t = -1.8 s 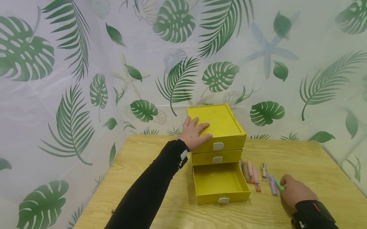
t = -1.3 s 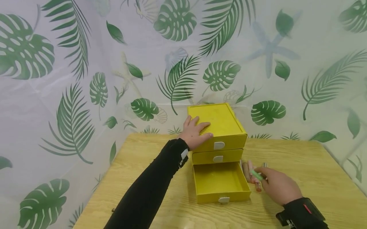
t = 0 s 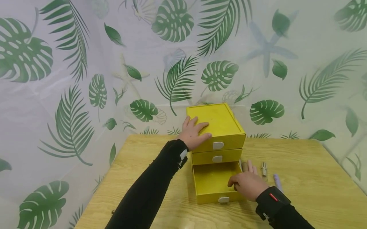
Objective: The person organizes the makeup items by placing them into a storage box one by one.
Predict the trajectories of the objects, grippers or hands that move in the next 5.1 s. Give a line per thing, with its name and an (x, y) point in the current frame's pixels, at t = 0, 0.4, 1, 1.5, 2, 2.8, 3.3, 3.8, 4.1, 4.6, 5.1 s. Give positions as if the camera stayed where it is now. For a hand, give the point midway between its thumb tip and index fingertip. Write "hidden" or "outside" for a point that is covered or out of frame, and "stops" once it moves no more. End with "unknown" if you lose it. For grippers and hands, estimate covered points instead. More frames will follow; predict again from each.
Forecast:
purple lip balm tube: (278, 183) (278, 183) (276, 185) (275, 186) (267, 190) (254, 177) (237, 180) (232, 190) (232, 190) hidden hidden
right hand: (234, 179) (234, 175) (266, 168) (273, 178) (271, 185) (253, 174) (238, 175) (235, 183) (235, 183) (234, 185) (238, 177)

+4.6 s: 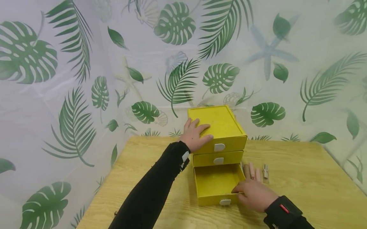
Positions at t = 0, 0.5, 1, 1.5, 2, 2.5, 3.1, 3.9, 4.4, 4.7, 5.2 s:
silver lipstick: (266, 172) (266, 172) (266, 172) (266, 172) (267, 174) (268, 178) (272, 181) (261, 176) (244, 176) (235, 180) (231, 180)
right hand: (235, 187) (240, 179) (256, 170) (262, 168) (264, 169) (263, 172) (269, 177) (255, 172) (240, 173) (234, 174) (230, 176)

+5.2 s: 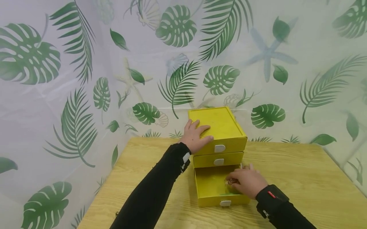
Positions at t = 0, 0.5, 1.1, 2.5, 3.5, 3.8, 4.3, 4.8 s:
silver lipstick: (231, 182) (229, 187) (230, 190) (234, 190) stops
pink lip gloss tube: (259, 183) (259, 183) (259, 183) (259, 183) (256, 187) (256, 189) (254, 179) (239, 175)
right hand: (230, 178) (231, 181) (231, 182) (256, 167) (257, 180) (257, 184) (256, 177) (243, 173)

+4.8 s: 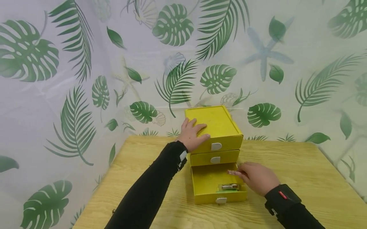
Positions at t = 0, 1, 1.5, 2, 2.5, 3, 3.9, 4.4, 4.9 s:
pink lip gloss tube: (235, 173) (221, 180) (224, 185) (223, 187) (225, 184) stops
pink lip gloss tube: (250, 170) (250, 170) (250, 170) (250, 170) (250, 173) (250, 176) (258, 187) (257, 185) (229, 172)
right hand: (239, 171) (225, 175) (226, 179) (227, 177) (241, 162) (250, 167) (259, 181) (258, 180) (233, 169)

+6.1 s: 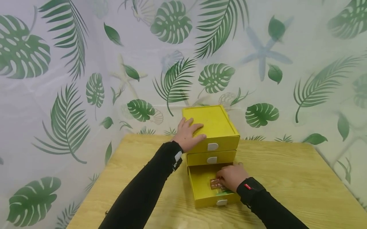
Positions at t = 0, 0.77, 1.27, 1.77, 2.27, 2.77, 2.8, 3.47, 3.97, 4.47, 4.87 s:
brown makeup tube: (241, 165) (241, 165) (241, 165) (243, 174) (243, 179) (246, 185) (246, 185) (238, 173) (222, 178) (221, 183) (221, 184)
right hand: (220, 175) (221, 173) (241, 161) (244, 167) (244, 175) (247, 180) (247, 181) (239, 169) (225, 173) (224, 178) (224, 179)

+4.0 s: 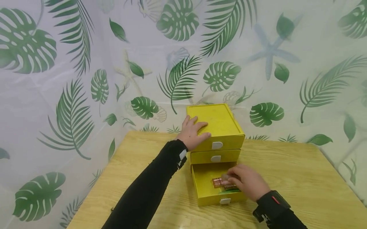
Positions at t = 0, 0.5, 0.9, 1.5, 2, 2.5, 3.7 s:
pink lip gloss tube: (222, 184) (222, 184) (222, 184) (220, 180) (224, 175) (224, 175) hidden
yellow drawer with white tab: (220, 186) (220, 186) (220, 186) (220, 186) (220, 186) (220, 186) (214, 173)
right hand: (229, 172) (228, 177) (227, 178) (227, 174) (235, 172) (225, 191) (218, 170)

